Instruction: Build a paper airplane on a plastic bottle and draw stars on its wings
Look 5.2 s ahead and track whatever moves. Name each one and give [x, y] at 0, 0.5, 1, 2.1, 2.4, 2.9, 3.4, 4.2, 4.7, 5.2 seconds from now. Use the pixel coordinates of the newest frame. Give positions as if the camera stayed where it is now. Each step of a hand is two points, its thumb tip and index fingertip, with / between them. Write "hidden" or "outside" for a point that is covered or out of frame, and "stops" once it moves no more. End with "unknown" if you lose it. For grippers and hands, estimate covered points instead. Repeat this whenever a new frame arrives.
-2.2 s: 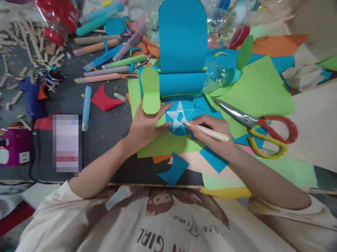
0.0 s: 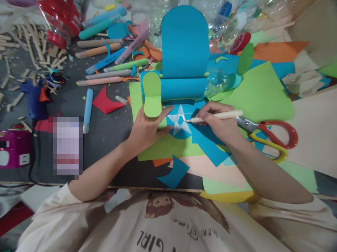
white paint marker: [215, 117] [208, 119] [204, 126] [209, 119] [207, 122] [209, 120] [206, 125] [206, 127] [209, 123] [208, 124]
right hand: [194, 113]/[198, 120] [190, 116]/[192, 120] [185, 124]/[190, 130] [191, 115]/[194, 122] [189, 118]/[194, 125] [191, 118]/[194, 125] [190, 121]/[194, 128] [190, 123]/[194, 131] [192, 118]/[196, 126] [192, 119]/[197, 128]

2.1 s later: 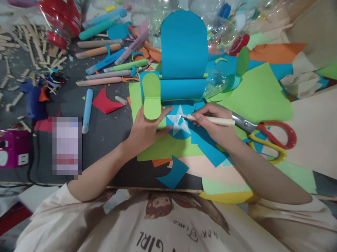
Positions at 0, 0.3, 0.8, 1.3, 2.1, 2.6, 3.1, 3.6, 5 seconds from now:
white paint marker: [209, 120] [206, 122] [208, 121] [205, 125] [205, 127] [208, 123] [207, 125] [209, 124] [207, 129]
right hand: [191, 116]/[194, 123] [188, 118]/[193, 125] [190, 118]/[194, 125] [189, 121]/[193, 129] [189, 123]/[193, 132] [191, 118]/[195, 127] [192, 120]/[196, 129] [193, 118]/[197, 127] [191, 124]/[196, 134]

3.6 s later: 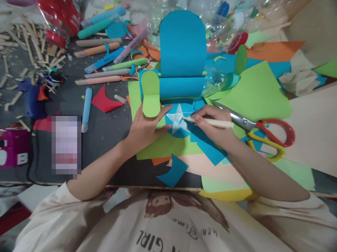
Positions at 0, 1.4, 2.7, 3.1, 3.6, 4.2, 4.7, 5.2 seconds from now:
white paint marker: [208, 122] [206, 127] [210, 115] [210, 116] [214, 117] [213, 126] [213, 125] [219, 122]
right hand: [192, 117]/[196, 126] [190, 122]/[196, 132] [190, 113]/[193, 118] [191, 114]/[194, 120] [193, 116]/[197, 121] [193, 123]/[195, 127] [192, 122]/[196, 126] [199, 116]/[202, 121]

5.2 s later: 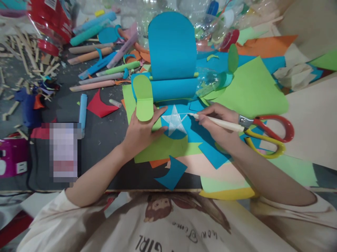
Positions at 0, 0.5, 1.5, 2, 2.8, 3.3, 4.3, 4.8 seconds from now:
white paint marker: [215, 122] [205, 124] [214, 121] [214, 122] [210, 124] [207, 128] [208, 126] [205, 124]
right hand: [195, 116]/[199, 121] [187, 122]/[185, 123] [195, 117]/[196, 120] [192, 117]/[195, 121] [193, 119]/[196, 124] [188, 125]/[192, 131] [189, 124]/[191, 128] [188, 121]/[189, 124]

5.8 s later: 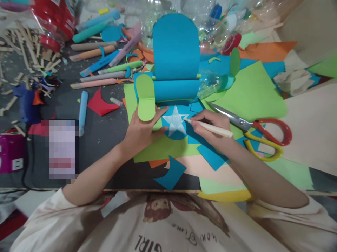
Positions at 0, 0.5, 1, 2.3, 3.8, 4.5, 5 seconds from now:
white paint marker: [209, 127] [206, 125] [207, 125] [207, 125] [207, 127] [208, 126] [239, 112]
right hand: [190, 123]/[194, 129] [189, 122]/[190, 125] [189, 121]/[192, 126] [190, 122]/[194, 127] [188, 123]/[191, 127] [190, 122]/[194, 128] [215, 107]/[206, 99]

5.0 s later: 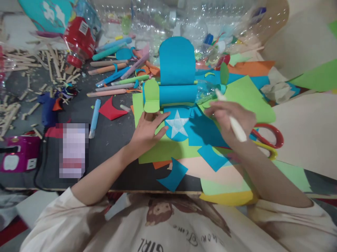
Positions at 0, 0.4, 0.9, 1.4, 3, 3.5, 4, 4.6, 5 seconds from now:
white paint marker: [231, 116] [221, 88] [208, 128] [188, 141] hidden [209, 132] [201, 130] [192, 129] [187, 128]
plastic bottle airplane with blue paper wings: [178, 94] [176, 88] [168, 89] [162, 88] [179, 103] stops
left hand: [165, 126]/[167, 117] [165, 135]/[154, 145] [171, 142]/[172, 108] [159, 119]/[153, 99] [138, 101]/[131, 87] [148, 122]/[156, 110] [169, 132]/[167, 117] [173, 135]/[169, 116] [172, 135]/[169, 116]
right hand: [210, 112]/[203, 106] [198, 103]/[205, 86] [182, 136]/[190, 119] [173, 152]/[167, 136] unknown

